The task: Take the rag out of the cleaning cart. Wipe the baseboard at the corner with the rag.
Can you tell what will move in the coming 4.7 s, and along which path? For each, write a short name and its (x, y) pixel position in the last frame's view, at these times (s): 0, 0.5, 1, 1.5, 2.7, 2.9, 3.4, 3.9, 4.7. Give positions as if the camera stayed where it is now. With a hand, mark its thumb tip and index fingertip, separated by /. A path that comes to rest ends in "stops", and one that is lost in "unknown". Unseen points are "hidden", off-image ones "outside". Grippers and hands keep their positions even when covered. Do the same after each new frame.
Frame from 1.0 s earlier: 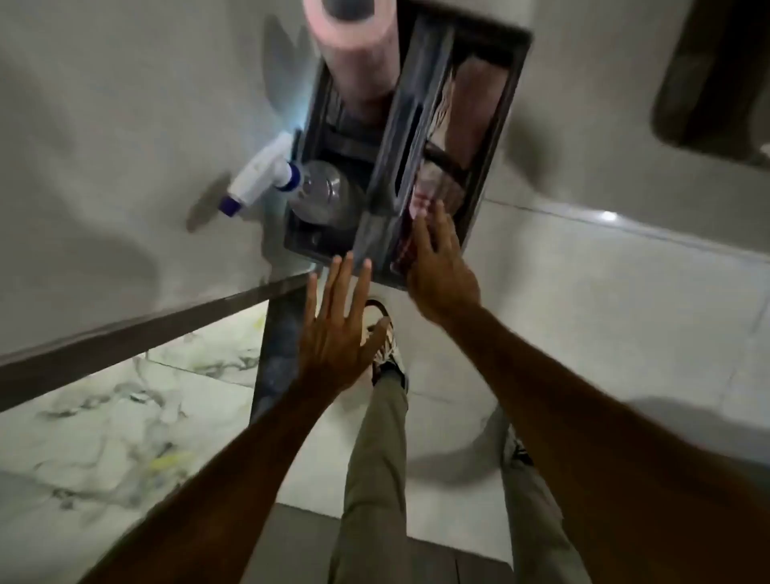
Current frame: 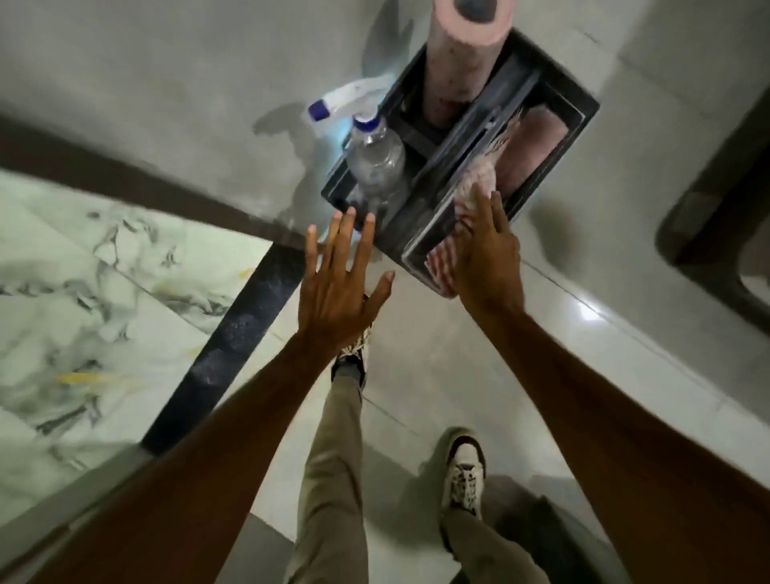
pink and white striped rag: (464, 217) (317, 458) (257, 330) (218, 300) (229, 309) (288, 294) (284, 300) (220, 355) (225, 340)
left hand: (390, 269)/(365, 218) (266, 510)/(233, 467) (246, 416)/(232, 399) (278, 381)/(257, 368) (267, 393)/(246, 382) (267, 392)/(246, 382) (255, 409)/(237, 398) (250, 407)/(230, 400) (235, 428)/(216, 429)
right hand: (445, 242)/(473, 193) (284, 460)/(311, 410) (251, 333)/(259, 314) (223, 316)/(216, 296) (241, 323)/(228, 308) (293, 315)/(287, 296) (289, 320)/(282, 301) (240, 369)/(224, 358) (238, 357)/(226, 341)

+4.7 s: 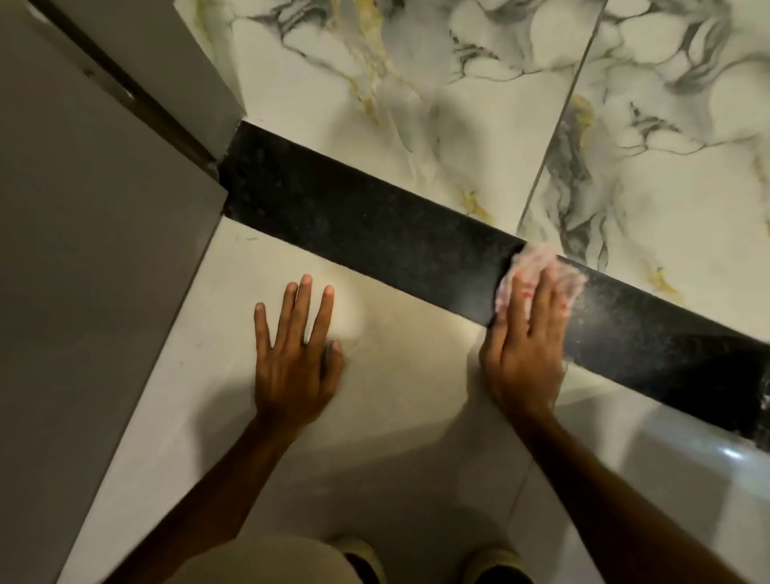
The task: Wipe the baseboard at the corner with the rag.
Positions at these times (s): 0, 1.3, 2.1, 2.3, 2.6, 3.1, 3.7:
pink and white striped rag: (539, 279) (321, 132) (484, 285) (688, 307) (613, 335) (670, 303) hidden
left hand: (335, 334)/(320, 289) (294, 322)/(258, 284) (419, 385)/(419, 331) (459, 392)/(467, 337) (488, 393)/(499, 339) (491, 397)/(501, 341) unknown
right hand: (503, 314)/(528, 279) (300, 177)/(307, 128) (475, 336)/(477, 291) (643, 323)/(678, 298) (579, 371)/(603, 337) (610, 328)/(659, 296) unknown

